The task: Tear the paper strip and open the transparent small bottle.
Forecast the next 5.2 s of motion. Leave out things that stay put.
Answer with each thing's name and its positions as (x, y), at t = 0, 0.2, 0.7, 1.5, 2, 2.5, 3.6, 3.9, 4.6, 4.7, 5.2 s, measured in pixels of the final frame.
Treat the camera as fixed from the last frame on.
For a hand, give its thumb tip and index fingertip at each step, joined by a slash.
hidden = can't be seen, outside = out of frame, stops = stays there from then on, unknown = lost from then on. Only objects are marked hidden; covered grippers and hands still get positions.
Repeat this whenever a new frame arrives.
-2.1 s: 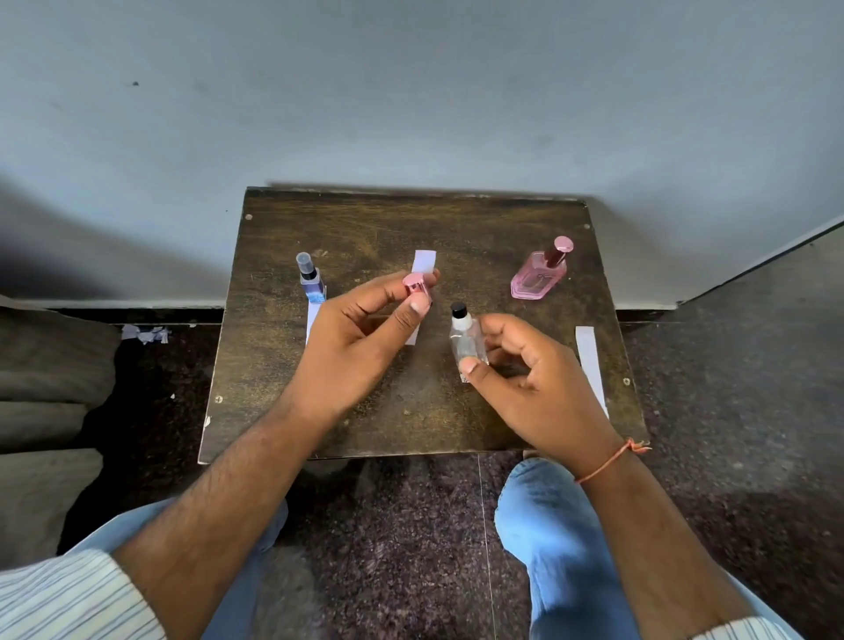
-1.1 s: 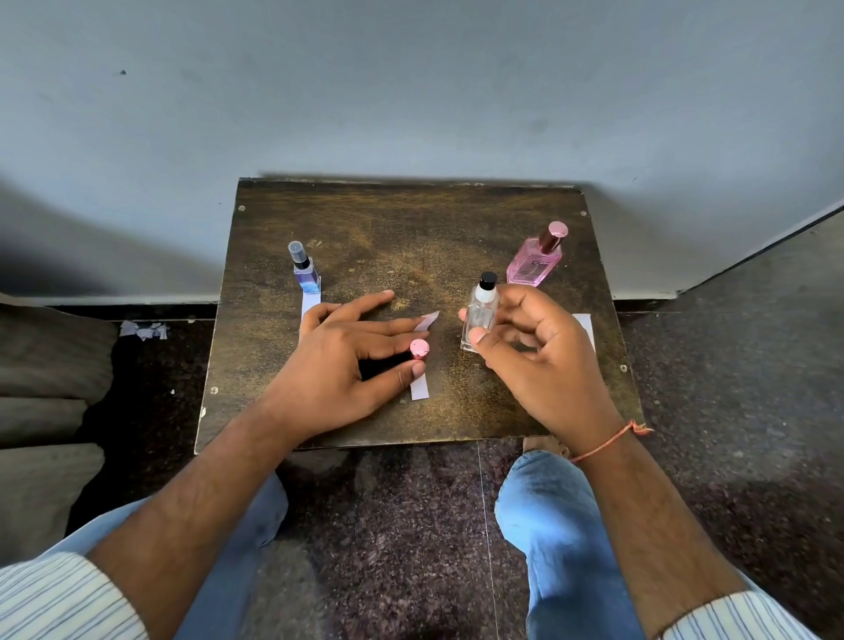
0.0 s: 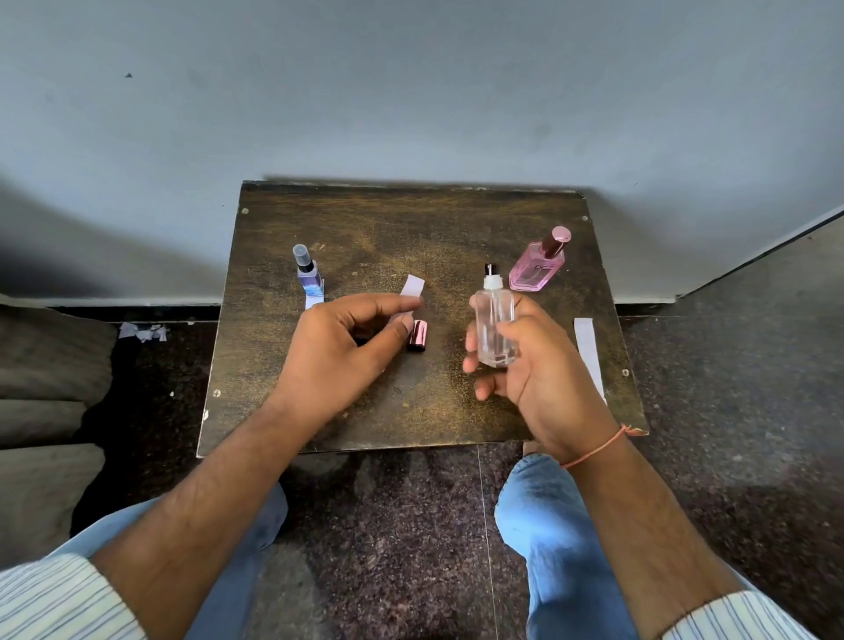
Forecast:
clear glass perfume bottle: (494, 325) (496, 335) (495, 336) (483, 355) (489, 339) (518, 338) (517, 339) (500, 339) (476, 354) (478, 356) (500, 354)
pink metallic bottle cap: (418, 335) (418, 335) (418, 335) (418, 335) (418, 335) (418, 335) (418, 335) (418, 335) (429, 336) (436, 335) (474, 332)
white paper strip: (409, 293) (397, 319) (407, 325) (428, 345) (428, 347) (425, 347) (426, 349) (416, 338) stops
left hand: (402, 321)/(412, 304) (402, 311)/(412, 295) (411, 325)/(411, 277) (430, 332)/(427, 279) (432, 327)/(397, 243) (432, 329)/(390, 246) (434, 330)/(393, 249) (418, 317)/(382, 254) (415, 330)/(379, 248) (417, 330)/(383, 246) (425, 323)/(387, 232)
right hand: (499, 324)/(469, 309) (502, 303)/(451, 322) (494, 306)/(449, 304) (476, 302)/(472, 329) (490, 296)/(482, 308) (489, 303)/(488, 311) (493, 310)/(488, 313) (454, 318)/(469, 316) (440, 345)/(446, 339) (441, 347)/(449, 344) (462, 345)/(474, 349)

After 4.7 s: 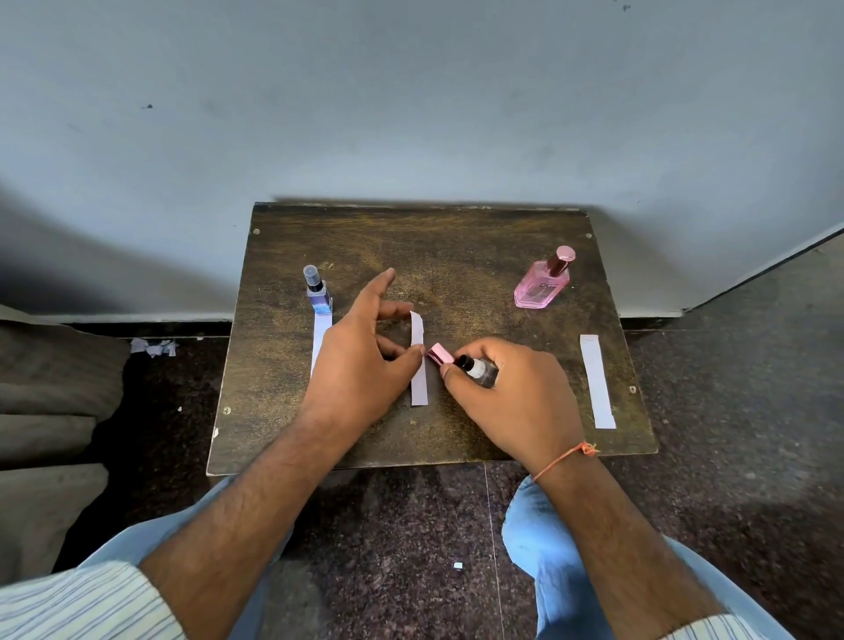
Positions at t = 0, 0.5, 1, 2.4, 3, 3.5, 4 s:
clear glass perfume bottle: (483, 372) (506, 370) (519, 370) (508, 366) (465, 355) (457, 343) (441, 304)
pink metallic bottle cap: (440, 355) (466, 353) (478, 352) (462, 343) (417, 322) (414, 321) (447, 280)
left hand: (422, 346)/(388, 264) (429, 339)/(392, 250) (438, 331)/(398, 245) (451, 340)/(451, 330) (396, 321)/(403, 314) (403, 331)/(405, 314) (415, 328)/(418, 292)
right hand: (446, 363)/(454, 360) (467, 361)/(478, 365) (479, 360)/(489, 363) (461, 353)/(469, 346) (451, 361)/(446, 334) (441, 350)/(441, 307) (441, 318)/(453, 283)

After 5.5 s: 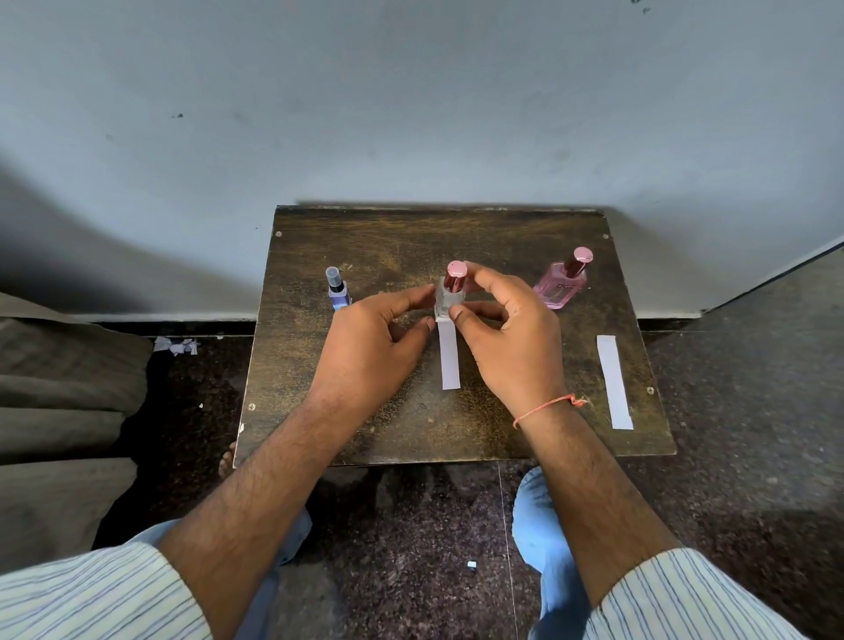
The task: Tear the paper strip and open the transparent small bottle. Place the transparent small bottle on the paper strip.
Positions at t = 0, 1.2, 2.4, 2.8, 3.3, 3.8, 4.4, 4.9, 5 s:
white paper strip: (615, 381) (615, 381) (582, 346) (522, 371) (492, 364) (467, 352) (454, 340) (465, 349) (467, 350)
left hand: (428, 320)/(436, 285) (538, 355)/(531, 368) (530, 355)/(536, 337) (510, 351)/(517, 356) (486, 342)/(484, 358) (443, 316)/(451, 325) (429, 306)/(436, 315) (438, 312)/(445, 321) (439, 313)/(446, 322)
right hand: (457, 311)/(464, 262) (623, 375)/(652, 344) (578, 356)/(592, 333) (527, 370)/(534, 342) (498, 377)/(503, 343) (487, 377)/(475, 352) (496, 388)/(475, 353) (492, 384)/(477, 348) (491, 380)/(478, 343)

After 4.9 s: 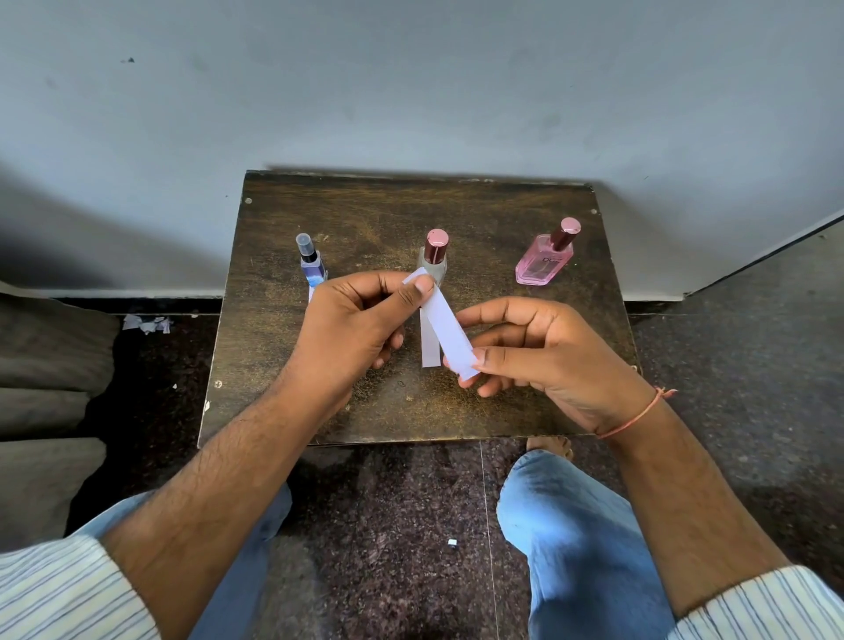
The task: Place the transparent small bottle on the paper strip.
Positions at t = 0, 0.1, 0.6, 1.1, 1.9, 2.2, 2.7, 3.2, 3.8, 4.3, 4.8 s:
white paper strip: (446, 325) (448, 325) (474, 344) (492, 348) (512, 313) (536, 317) (576, 315) (635, 279) (582, 302) (636, 280) (639, 331)
white paper strip: hidden hidden hidden (482, 379) (460, 369) (475, 364) (498, 359) (530, 329) (501, 366) (505, 385) (497, 361)
left hand: (419, 285)/(426, 295) (419, 286)/(426, 296) (444, 319)/(454, 317) (445, 319)/(460, 316) (459, 333)/(462, 337) (471, 333)/(476, 340) (494, 331)/(499, 335) (496, 338)/(502, 341) (507, 332)/(508, 336) (506, 353)/(508, 359) (500, 334)/(502, 339)
right hand: (473, 361)/(459, 324) (473, 357)/(460, 318) (470, 324)/(475, 297) (471, 327)/(474, 281) (488, 321)/(480, 314) (508, 314)/(499, 310) (533, 311)/(526, 307) (575, 291)/(570, 280) (537, 311)/(529, 299) (583, 284)/(578, 273) (624, 322)/(620, 298)

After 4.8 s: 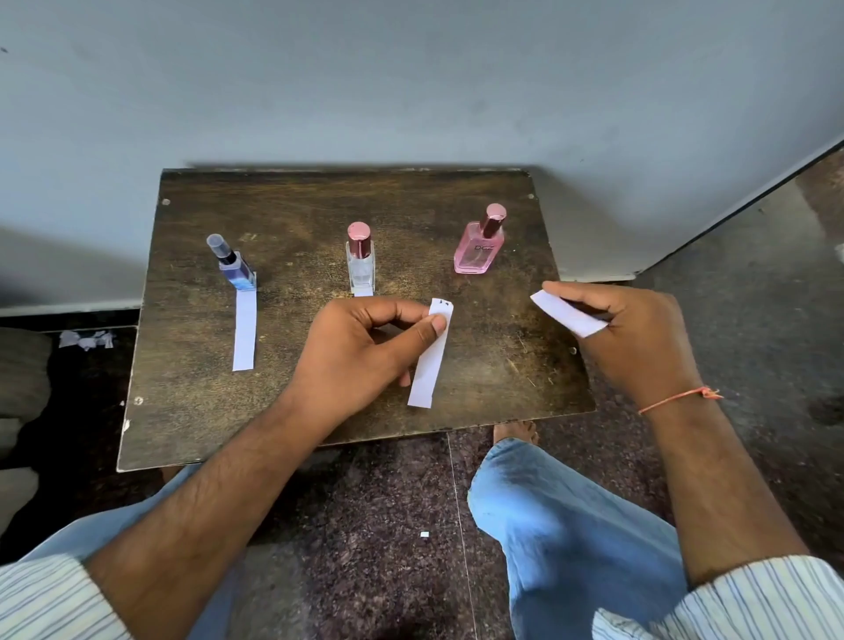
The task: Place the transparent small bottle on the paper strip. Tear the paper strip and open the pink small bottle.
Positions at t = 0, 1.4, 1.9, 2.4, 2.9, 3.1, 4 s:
white paper strip: (567, 313) hidden (546, 330) stops
white paper strip: (430, 354) (419, 361) (394, 308) (380, 328) (408, 322) (398, 333) (376, 378)
pink glass perfume bottle: (477, 248) (471, 253) (432, 344) (449, 335) (479, 322) (474, 322) (402, 338)
pink metallic bottle cap: (493, 219) (488, 225) (412, 293) (379, 288) (395, 309) (387, 310) (307, 329)
left hand: (431, 326)/(433, 331) (421, 330)/(440, 317) (398, 308)/(397, 277) (363, 276)/(379, 288) (384, 303)/(401, 292) (377, 303)/(397, 294) (329, 317)/(357, 315)
right hand: (556, 305)/(552, 281) (463, 264)/(483, 221) (429, 337)/(423, 309) (447, 326)/(433, 307) (426, 309)/(431, 311) (421, 312)/(425, 316) (368, 340)/(370, 304)

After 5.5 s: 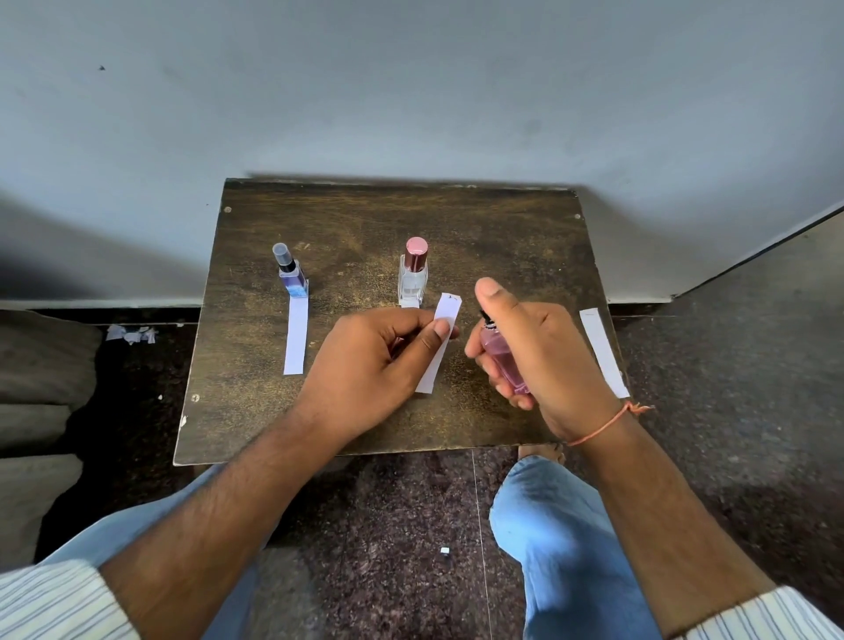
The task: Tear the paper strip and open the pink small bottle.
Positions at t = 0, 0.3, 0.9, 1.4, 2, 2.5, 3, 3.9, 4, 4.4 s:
white paper strip: (438, 344) (440, 344) (440, 343) (441, 344) (508, 335) (528, 326) stops
pink glass perfume bottle: (502, 354) (496, 360) (500, 354) (517, 336) (553, 298) (554, 288) (562, 291) (584, 296) (566, 302) (556, 328)
pink metallic bottle cap: hidden hidden hidden hidden (420, 363) (407, 357) (407, 355) (452, 317) (459, 314) (484, 310)
left hand: (439, 323)/(446, 339) (442, 324)/(441, 342) (441, 324)/(440, 347) (443, 329)/(438, 358) (458, 357)/(460, 362) (447, 348)/(450, 351) (446, 349)/(451, 348) (457, 335)/(475, 290) (468, 332)/(475, 284) (474, 313)/(487, 296)
right hand: (484, 282)/(470, 355) (473, 301)/(473, 320) (482, 285)/(472, 326) (459, 310)/(468, 329) (521, 293)/(540, 322) (527, 285)/(552, 313) (528, 289)/(546, 275) (543, 292)/(558, 278) (534, 306)/(544, 285) (531, 344)/(523, 313)

